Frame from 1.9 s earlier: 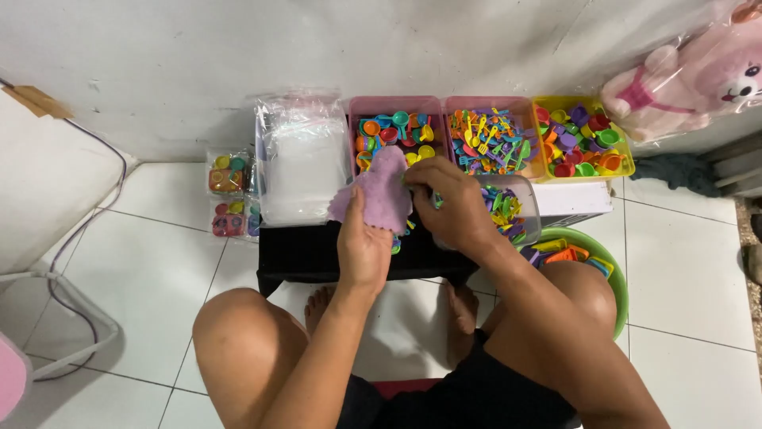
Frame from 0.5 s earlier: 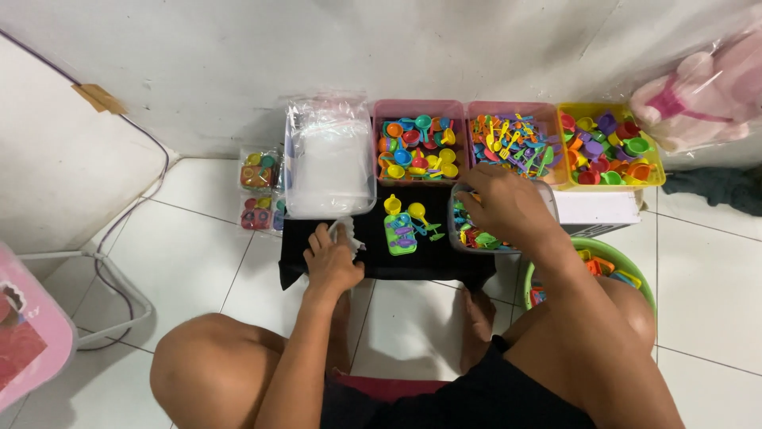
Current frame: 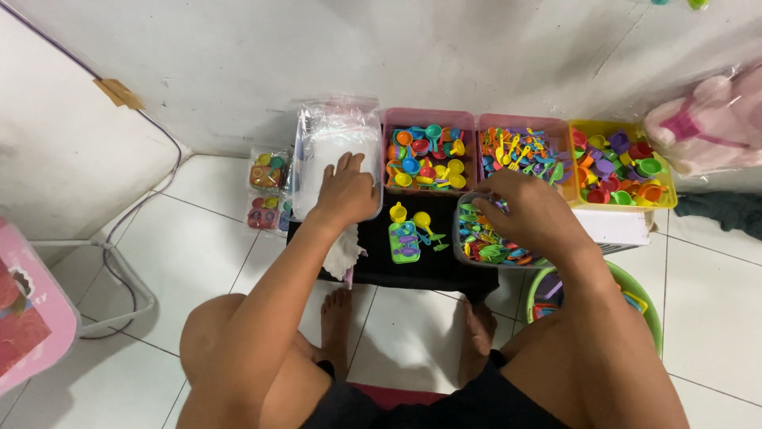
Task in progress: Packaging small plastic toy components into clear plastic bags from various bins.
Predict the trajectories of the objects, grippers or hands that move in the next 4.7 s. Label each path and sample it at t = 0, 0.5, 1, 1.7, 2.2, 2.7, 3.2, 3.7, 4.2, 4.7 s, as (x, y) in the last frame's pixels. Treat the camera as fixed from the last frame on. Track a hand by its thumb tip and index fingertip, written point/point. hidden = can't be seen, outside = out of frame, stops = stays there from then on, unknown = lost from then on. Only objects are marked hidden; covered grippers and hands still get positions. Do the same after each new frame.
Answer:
clear plastic bag: (339, 149) (336, 153) (337, 155) (409, 137) (403, 124) (378, 127) (377, 132) (373, 132) (378, 129) (369, 120)
green toy stove: (404, 242) (404, 242) (404, 242) (404, 242) (404, 242) (404, 242) (391, 245) (388, 227) (392, 216) (398, 208)
pair of purple toy vegetables: (408, 245) (408, 245) (408, 245) (408, 245) (408, 245) (408, 239) (407, 233) (406, 229) (413, 225) (416, 222)
left hand: (373, 189)/(370, 189) (371, 174)/(363, 172) (380, 170)/(373, 186) (398, 132)/(394, 92) (370, 97)/(380, 87) (361, 101)/(366, 95) (367, 111)/(374, 104) (361, 111)/(366, 106) (361, 108)/(367, 104) (345, 101)/(351, 95)
right hand: (483, 204)/(481, 193) (497, 191)/(495, 179) (485, 194)/(483, 181) (427, 179)/(423, 154) (423, 218)/(420, 193) (401, 275)/(397, 268) (400, 268)/(389, 225) (394, 254)/(387, 203) (396, 248)/(397, 192) (399, 238)/(404, 192)

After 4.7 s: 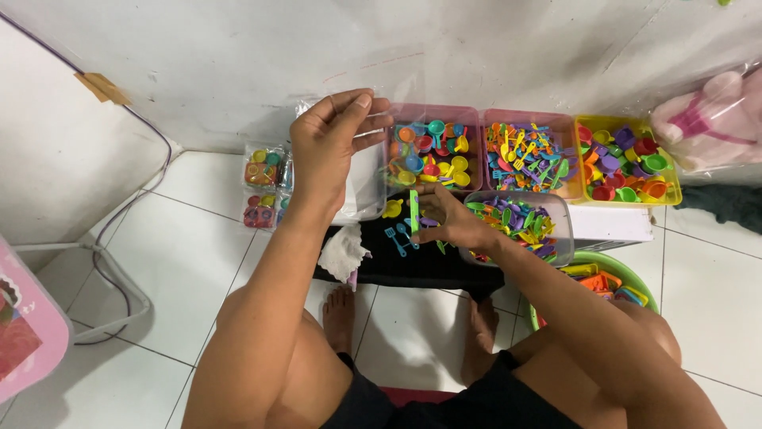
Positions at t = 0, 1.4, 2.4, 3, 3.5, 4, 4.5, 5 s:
clear plastic bag: (393, 122) (428, 172) (461, 149) (445, 185) (454, 188) (445, 195) (450, 196) (441, 205)
green toy stove: (414, 211) (538, 113) (486, 156) (526, 118) (511, 127) (500, 135) (492, 153) (490, 162)
left hand: (365, 101)/(370, 95) (422, 130)/(429, 124) (440, 146)/(433, 127) (450, 164)/(449, 157) (458, 172)/(458, 149) (453, 176)/(455, 154) (453, 180)/(459, 155) (454, 180)/(459, 148)
right hand: (410, 240)/(414, 192) (522, 125)/(526, 110) (497, 167)/(487, 165) (533, 126)/(523, 117) (516, 135)/(511, 122) (508, 148)/(514, 103) (502, 160)/(502, 111) (507, 166)/(498, 126)

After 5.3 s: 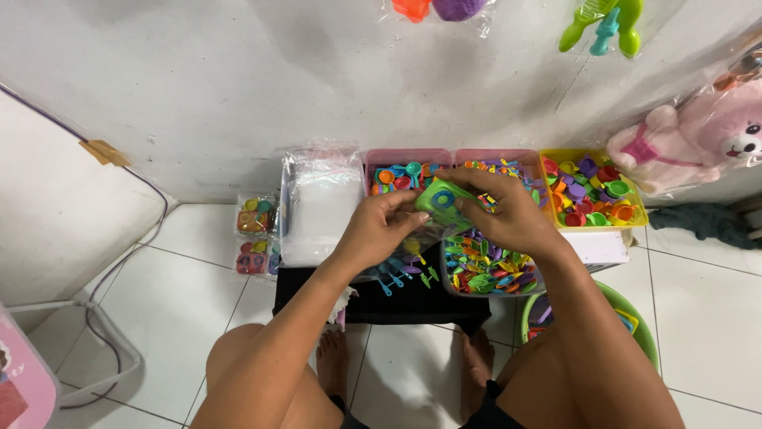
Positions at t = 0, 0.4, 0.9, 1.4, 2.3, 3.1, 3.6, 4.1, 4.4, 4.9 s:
clear plastic bag: (417, 238) (422, 236) (431, 239) (439, 238) (447, 219) (426, 211) (382, 190) (388, 184) stops
green toy stove: (445, 203) (448, 199) (445, 207) (448, 218) (447, 211) (428, 233) (383, 217) (382, 222) (377, 217) (391, 221)
left hand: (423, 220)/(424, 196) (423, 210)/(425, 193) (436, 230)/(427, 190) (443, 244)/(441, 215) (446, 238)/(440, 206) (430, 210)/(431, 195) (375, 180)/(381, 172) (372, 180)/(377, 174) (367, 179)/(373, 171) (362, 169)/(372, 160)
right hand: (461, 203)/(439, 175) (448, 218)/(452, 169) (445, 209)/(451, 200) (454, 204)/(461, 194) (456, 185)/(460, 180) (453, 185)/(455, 178) (439, 228)/(438, 231) (421, 270)/(418, 279) (422, 272)/(419, 272) (417, 231)/(445, 205)

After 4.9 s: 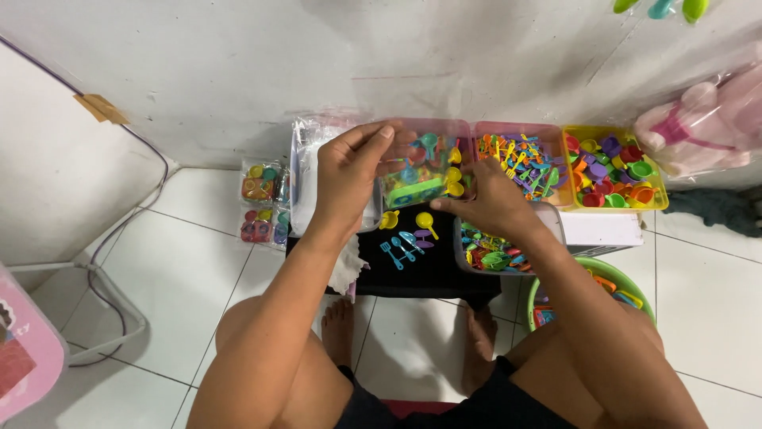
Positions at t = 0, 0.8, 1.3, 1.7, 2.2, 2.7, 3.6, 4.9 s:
clear plastic bag: (411, 145) (514, 123) (520, 115) (511, 113) (445, 138) (437, 124) (442, 199) (419, 134)
green toy stove: (416, 191) (446, 196) (453, 204) (449, 202) hidden hidden (428, 252) (420, 201)
pair of green toy vegetables: hidden (504, 123) (513, 111) (503, 116) (462, 142) (443, 143) (491, 140) (432, 94)
left hand: (388, 131)/(398, 122) (433, 198)/(438, 183) (441, 182)/(446, 177) (434, 182)/(440, 176) (436, 158)/(421, 134) (437, 156)/(439, 135) (452, 173)/(469, 163) (399, 98)/(426, 83)
right hand: (435, 203)/(464, 177) (514, 130)/(516, 131) (524, 118)/(527, 120) (512, 123)/(514, 126) (464, 150)/(468, 146) (427, 185)/(428, 167) (493, 139)/(499, 120) (434, 192)/(424, 185)

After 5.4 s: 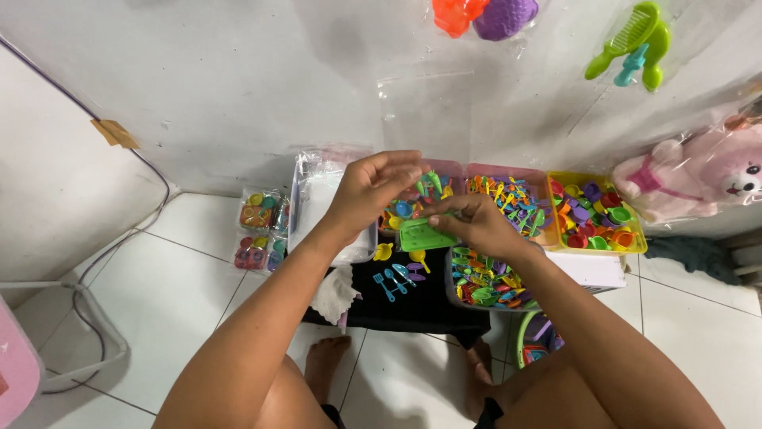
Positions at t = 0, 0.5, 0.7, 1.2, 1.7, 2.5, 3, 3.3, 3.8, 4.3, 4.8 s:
clear plastic bag: (425, 157) (423, 162) (425, 161) (419, 154) (430, 156) (419, 161) (414, 159) (416, 159) (417, 149) (438, 143) (445, 146)
green toy stove: (426, 234) (427, 238) (429, 237) (428, 231) (430, 231) (433, 233) (430, 233) (430, 231) (424, 227) (426, 215) (428, 213)
pair of green toy vegetables: (429, 184) (429, 199) (430, 203) (428, 202) (433, 205) (434, 205) (430, 205) (431, 210) (424, 209) (437, 205) (437, 203)
left hand: (416, 173)/(420, 154) (425, 188)/(429, 182) (423, 185)/(425, 181) (422, 190)/(421, 184) (430, 199)/(425, 189) (427, 192)/(424, 188) (419, 195)/(416, 186) (426, 201)/(423, 190) (420, 184)/(419, 172) (433, 192)/(428, 185) (430, 196)/(429, 183)
right hand: (435, 220)/(424, 215) (434, 225)/(424, 221) (436, 226)/(427, 223) (442, 223)/(433, 217) (446, 224)/(433, 206) (452, 222)/(435, 201) (449, 223)/(435, 207) (447, 222)/(433, 206) (446, 225)/(431, 204) (446, 217)/(436, 198) (444, 212)/(434, 196)

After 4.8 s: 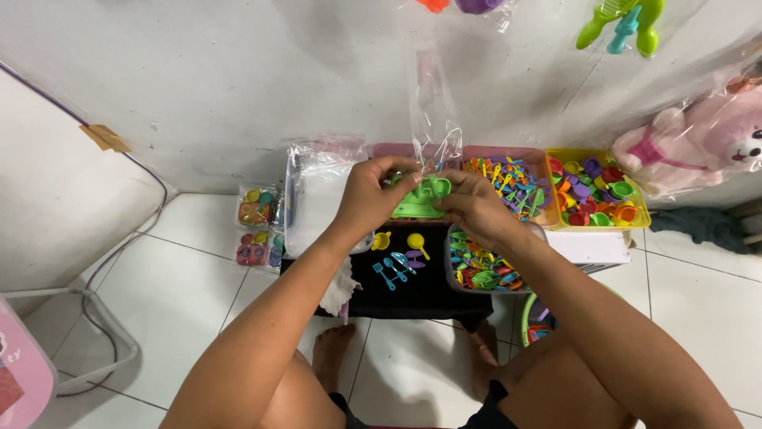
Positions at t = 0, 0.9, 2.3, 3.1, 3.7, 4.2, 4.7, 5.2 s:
clear plastic bag: (433, 129) (408, 169) (397, 168) (427, 190) (426, 161) (427, 195) stops
green toy stove: (419, 199) (402, 208) (393, 206) (415, 221) (413, 212) (409, 243) (404, 239) (404, 239)
pair of green toy vegetables: (429, 188) (405, 201) hidden hidden hidden hidden hidden hidden
pair of purple toy vegetables: (414, 259) (414, 259) (441, 197) (462, 194) (491, 158) (473, 164) (485, 154) (500, 140)
left hand: (420, 181)/(418, 168) (384, 138)/(402, 133) (379, 146)/(394, 123) (414, 162)/(426, 156) (406, 160)/(419, 130) (413, 180)/(431, 166) (410, 180)/(424, 169) (419, 183)/(427, 178)
right hand: (436, 197)/(426, 181) (418, 213)/(412, 184) (448, 201)/(449, 208) (457, 198)/(464, 194) (482, 162)/(492, 155) (470, 164)/(468, 159) (484, 153)/(486, 142) (495, 145)/(512, 128)

